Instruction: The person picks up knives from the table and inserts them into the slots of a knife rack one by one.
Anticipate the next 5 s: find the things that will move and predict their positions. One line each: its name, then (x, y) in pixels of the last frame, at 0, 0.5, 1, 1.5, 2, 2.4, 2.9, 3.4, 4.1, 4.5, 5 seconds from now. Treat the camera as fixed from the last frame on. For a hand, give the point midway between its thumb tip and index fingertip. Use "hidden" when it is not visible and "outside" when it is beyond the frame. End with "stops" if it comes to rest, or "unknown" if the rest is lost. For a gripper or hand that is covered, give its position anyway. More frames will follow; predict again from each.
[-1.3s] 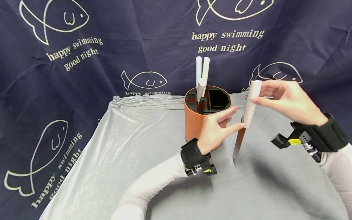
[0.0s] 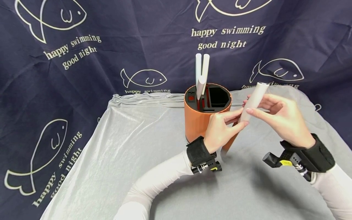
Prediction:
white-handled kitchen knife: (245, 116) (250, 117) (253, 115) (257, 113) (271, 110) (278, 106) (288, 97) (292, 88) (287, 79) (279, 69) (270, 65)
left hand: (246, 116) (225, 112) (189, 96) (183, 95) stops
right hand: (248, 105) (254, 102) (258, 100) (265, 97) (290, 92) (304, 87) (320, 80) (327, 73) (323, 60) (318, 44) (302, 40)

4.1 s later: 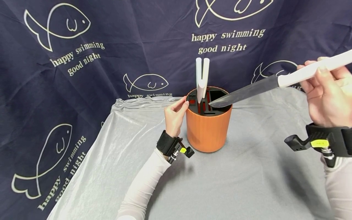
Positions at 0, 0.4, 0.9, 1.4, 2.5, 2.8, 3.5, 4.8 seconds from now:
white-handled kitchen knife: (286, 81) (278, 72) (268, 68) (251, 75) (234, 80) (231, 82) (218, 93) (212, 97)
right hand: (321, 61) (315, 46) (299, 43) (272, 53) (245, 64) (241, 66) (223, 81) (214, 83)

